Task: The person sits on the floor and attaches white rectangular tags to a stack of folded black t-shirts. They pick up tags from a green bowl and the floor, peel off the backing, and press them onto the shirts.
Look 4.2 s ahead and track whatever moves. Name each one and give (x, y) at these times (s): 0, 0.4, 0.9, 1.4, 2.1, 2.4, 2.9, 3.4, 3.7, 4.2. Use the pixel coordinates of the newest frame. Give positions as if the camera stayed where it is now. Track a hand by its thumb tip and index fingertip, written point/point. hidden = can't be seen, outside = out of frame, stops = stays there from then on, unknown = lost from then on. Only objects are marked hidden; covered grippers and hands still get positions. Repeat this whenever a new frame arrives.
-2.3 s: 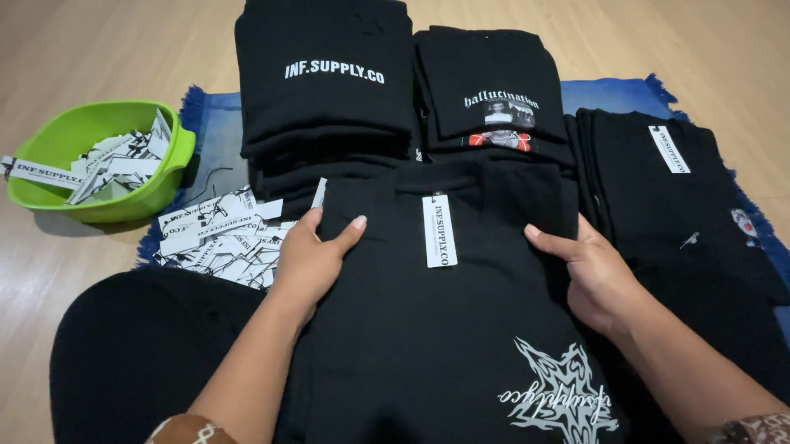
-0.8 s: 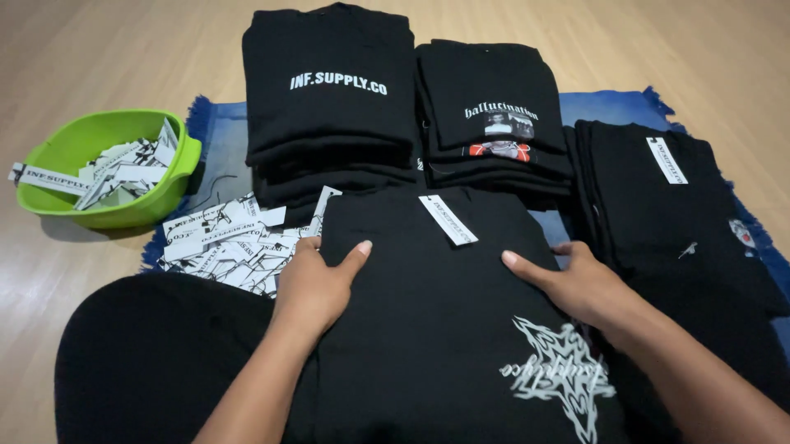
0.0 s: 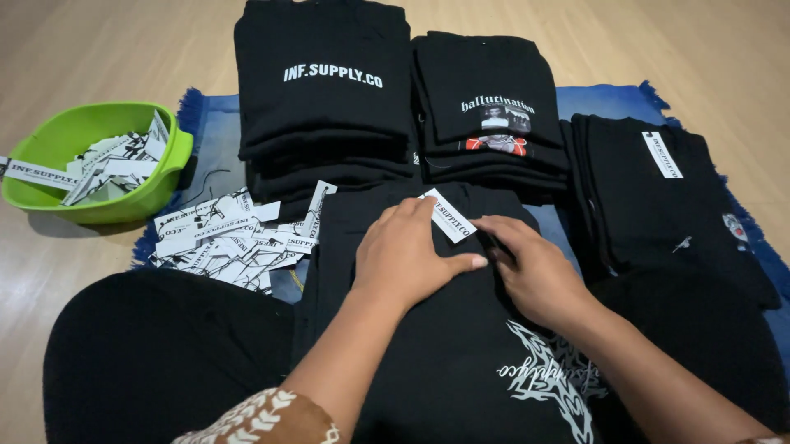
white rectangular brand tag: (448, 216) (431, 202) (429, 201) (430, 200) (439, 211) (441, 218) stops
left hand: (476, 262)/(429, 204) (434, 204)/(431, 206) (422, 199)/(421, 202) (422, 197)/(421, 203) (440, 217)/(436, 216) (439, 209)/(431, 223) (427, 228)/(427, 224) (362, 234)/(328, 214) (347, 224)/(323, 245) (363, 195)/(327, 219)
right hand: (495, 250)/(476, 220) (494, 253)/(459, 210) (481, 258)/(430, 222) (461, 250)/(432, 220) (436, 236)/(440, 231) (462, 241)/(461, 221) (485, 239)/(505, 234) (521, 240)/(545, 235) (516, 236)/(543, 252) (505, 216)/(530, 233)

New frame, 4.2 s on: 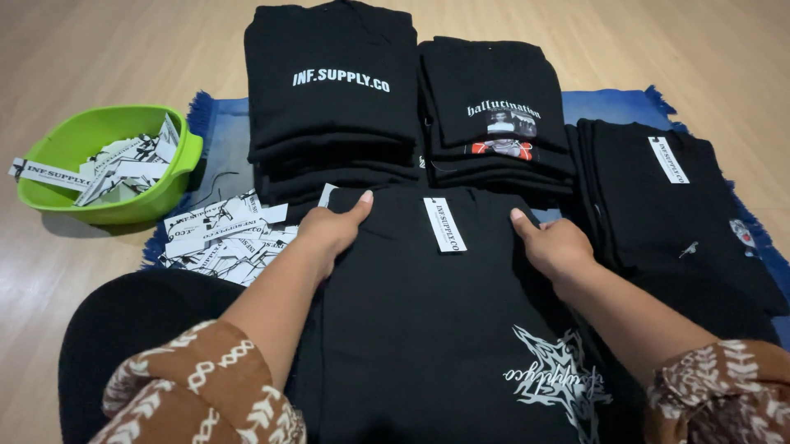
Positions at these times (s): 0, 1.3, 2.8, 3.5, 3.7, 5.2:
black t-shirt with white star graphic: (449, 326) (441, 321) (609, 246) (692, 195) (674, 199) (704, 197)
white rectangular brand tag: (444, 224) (439, 218) (608, 169) (699, 133) (693, 134) (715, 142)
left hand: (370, 196)/(333, 220) (359, 224)/(314, 218) (511, 190)/(505, 188) (607, 160)/(599, 162) (598, 203)/(583, 197) (599, 219)/(564, 202)
right hand: (511, 217)/(535, 235) (511, 252)/(543, 246) (691, 217)/(699, 209) (787, 191)/(778, 175) (736, 237)/(755, 242) (662, 214)/(665, 211)

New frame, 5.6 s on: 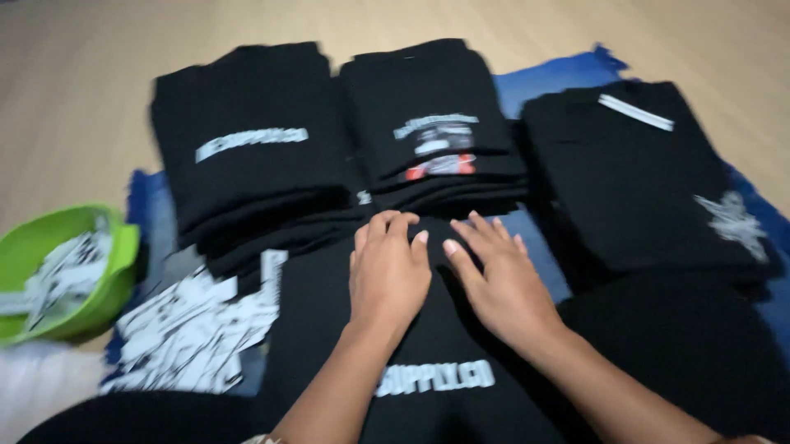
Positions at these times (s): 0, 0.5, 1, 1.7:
white rectangular brand tag: (270, 280) (270, 280) (232, 272) (266, 286)
left hand: (421, 238)/(416, 224) (342, 267)/(340, 247) (233, 281)/(221, 276) (310, 273)/(315, 275)
right hand: (449, 247)/(453, 226) (382, 270)/(379, 247) (360, 285)/(360, 263) (362, 303)/(356, 276)

